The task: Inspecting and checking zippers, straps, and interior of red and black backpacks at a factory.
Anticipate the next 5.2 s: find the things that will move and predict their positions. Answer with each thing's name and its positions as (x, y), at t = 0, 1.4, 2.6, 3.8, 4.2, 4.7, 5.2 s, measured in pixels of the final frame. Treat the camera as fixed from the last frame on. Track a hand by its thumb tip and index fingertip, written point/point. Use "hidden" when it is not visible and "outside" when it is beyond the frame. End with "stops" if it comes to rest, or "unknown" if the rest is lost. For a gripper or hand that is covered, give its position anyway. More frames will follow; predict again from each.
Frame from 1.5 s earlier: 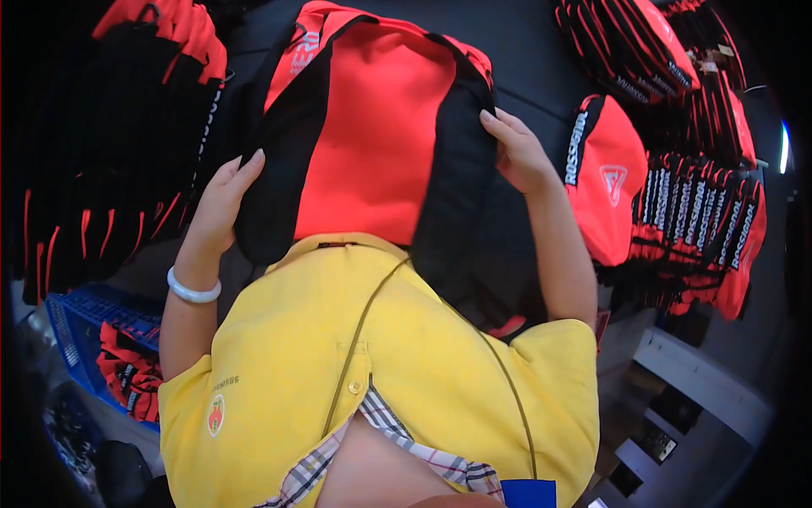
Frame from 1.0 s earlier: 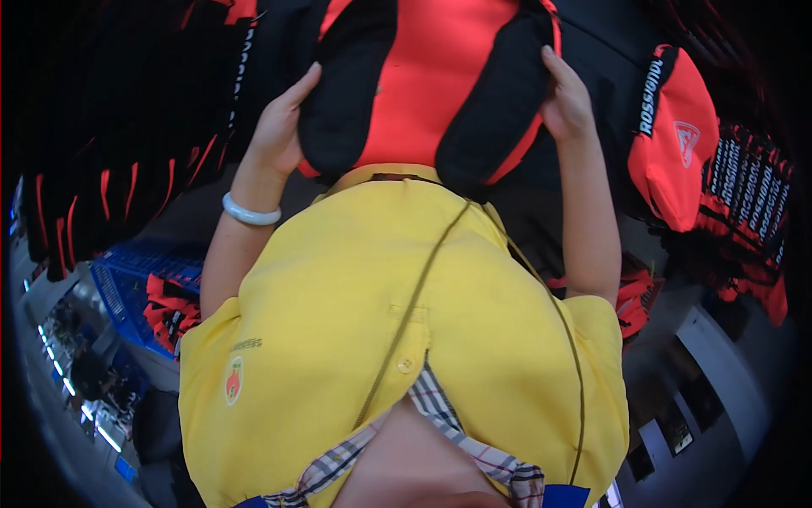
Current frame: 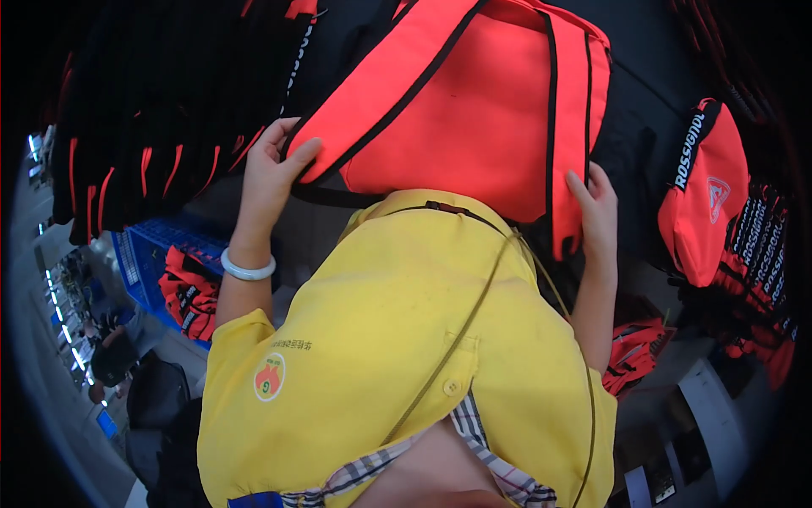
red and black Rossignol backpack: (476, 102) (472, 111) (484, 63) (469, 70) (487, 83) (476, 92) (477, 93)
left hand: (322, 140)/(318, 123) (309, 162)/(318, 157) (383, 142)/(370, 114) (297, 180)/(308, 185) (456, 189)/(471, 184) (471, 191)/(490, 188) (465, 212)/(478, 200)
right hand: (575, 172)/(578, 156) (519, 186)/(525, 182) (576, 179)/(598, 165) (559, 285)/(552, 272) (549, 234)/(533, 222) (545, 230)/(530, 224) (519, 242)/(533, 210)

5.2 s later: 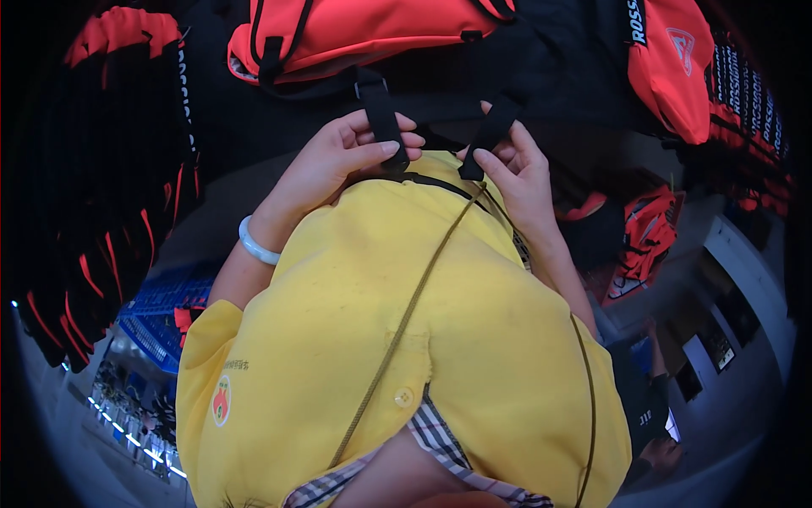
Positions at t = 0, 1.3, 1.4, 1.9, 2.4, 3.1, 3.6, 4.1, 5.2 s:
red and black Rossignol backpack: (368, 18) outside outside (373, 6) (361, 5) (382, 5) (383, 5) (385, 11) (378, 31)
left hand: (397, 146)/(409, 125) (265, 220)/(264, 221) (245, 227)/(239, 231) (276, 99)/(282, 96) (227, 79)/(259, 91) (275, 90)/(298, 108) (301, 84)/(314, 99) (304, 95)/(316, 99) (247, 139)/(249, 151)
right hand: (478, 152)/(481, 111) (556, 186)/(555, 179) (553, 189)/(554, 178) (475, 71)/(458, 75) (480, 75)/(474, 81) (510, 98)/(504, 99) (509, 86)/(491, 91) (509, 87)/(493, 89) (518, 110)/(513, 121)

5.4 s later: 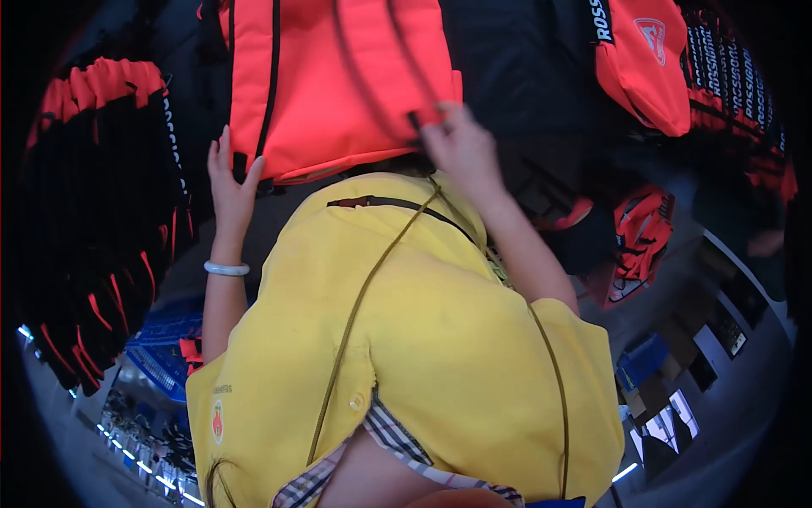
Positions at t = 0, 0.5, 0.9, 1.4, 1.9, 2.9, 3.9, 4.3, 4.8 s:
red and black Rossignol backpack: (336, 70) (333, 57) (343, 53) (349, 40) (363, 35) outside (391, 2) (391, 0) (390, 9)
left hand: (256, 157)/(223, 131) (236, 128)/(214, 138) (271, 129)/(249, 141) (271, 136)/(249, 143) (273, 134)/(254, 139) (268, 71)/(315, 57) (320, 92)/(317, 74) (326, 86)/(325, 68) (309, 94)/(313, 79)
right hand: (427, 136)/(434, 118) (462, 70)/(443, 72) (464, 62)/(433, 74) (503, 80)/(456, 73) (500, 9)/(488, 14) (415, 107)/(415, 75) unknown

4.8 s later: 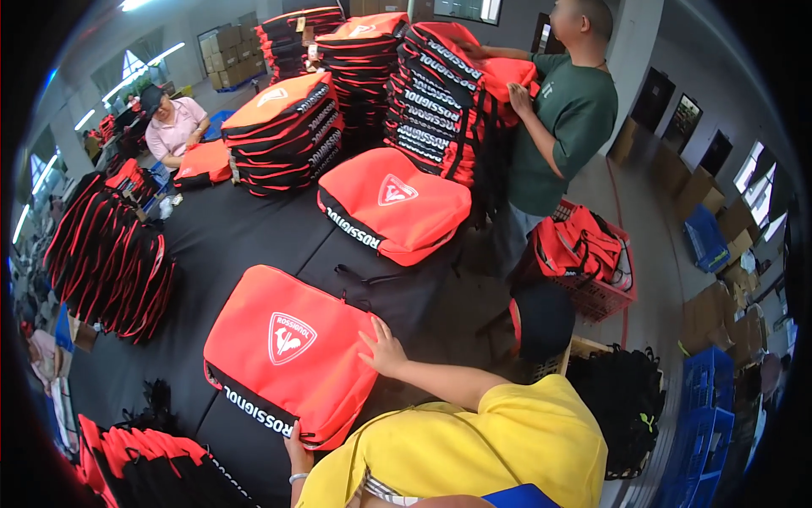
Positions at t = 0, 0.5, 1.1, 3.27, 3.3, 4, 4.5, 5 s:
red and black Rossignol backpack: (294, 352) (297, 351) (311, 351) (390, 187) stops
left hand: (298, 423)/(295, 415) (296, 421)/(296, 414) (284, 423)/(302, 416) (311, 327)/(291, 326) (311, 327)/(291, 327) unknown
right hand: (362, 353)/(364, 329) (369, 357)/(369, 335) (375, 325)/(392, 308) (413, 280)/(414, 280) (416, 284)/(417, 283) (482, 328)/(485, 329) (467, 325)/(468, 327) (472, 328)/(475, 331)

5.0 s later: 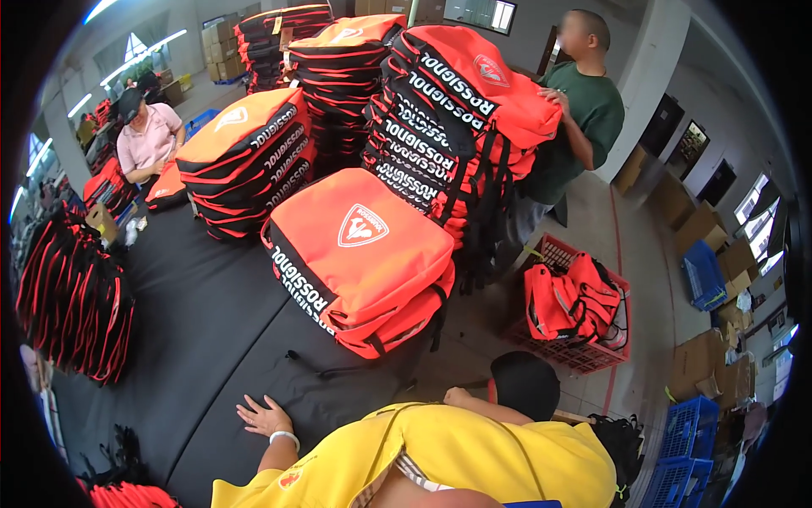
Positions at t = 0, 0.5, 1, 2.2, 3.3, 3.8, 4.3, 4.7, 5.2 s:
right hand: (443, 401)/(446, 403) (443, 400)/(446, 401) (441, 401)/(443, 401) (442, 402)/(443, 403) (414, 32)/(422, 27) (363, 339)/(353, 312) (392, 319)/(389, 294) (439, 263)/(453, 242) (436, 240)/(454, 230)

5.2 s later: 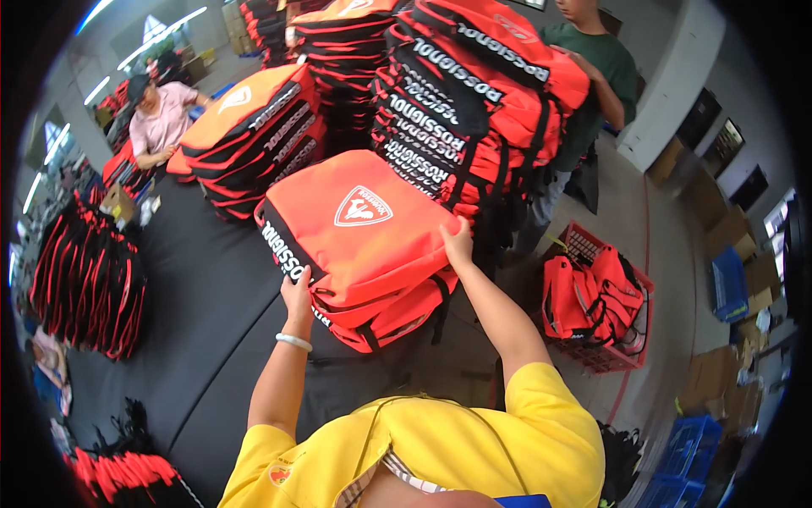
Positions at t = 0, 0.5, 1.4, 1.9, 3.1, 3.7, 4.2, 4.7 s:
red and black Rossignol backpack: (359, 225) (344, 249) (341, 260) stops
red and black Rossignol backpack: hidden hidden hidden hidden (260, 412) (170, 443) (257, 442) (205, 476)
left hand: (305, 271)/(303, 273) (340, 320)/(332, 320) (250, 458)/(253, 453) unknown
right hand: (438, 227)/(459, 215) (447, 246)/(452, 244) (436, 276)/(447, 261) (308, 391)/(302, 387) (313, 400)/(311, 381) (243, 389)/(241, 373) (302, 382)/(310, 362) (256, 501)/(242, 487)

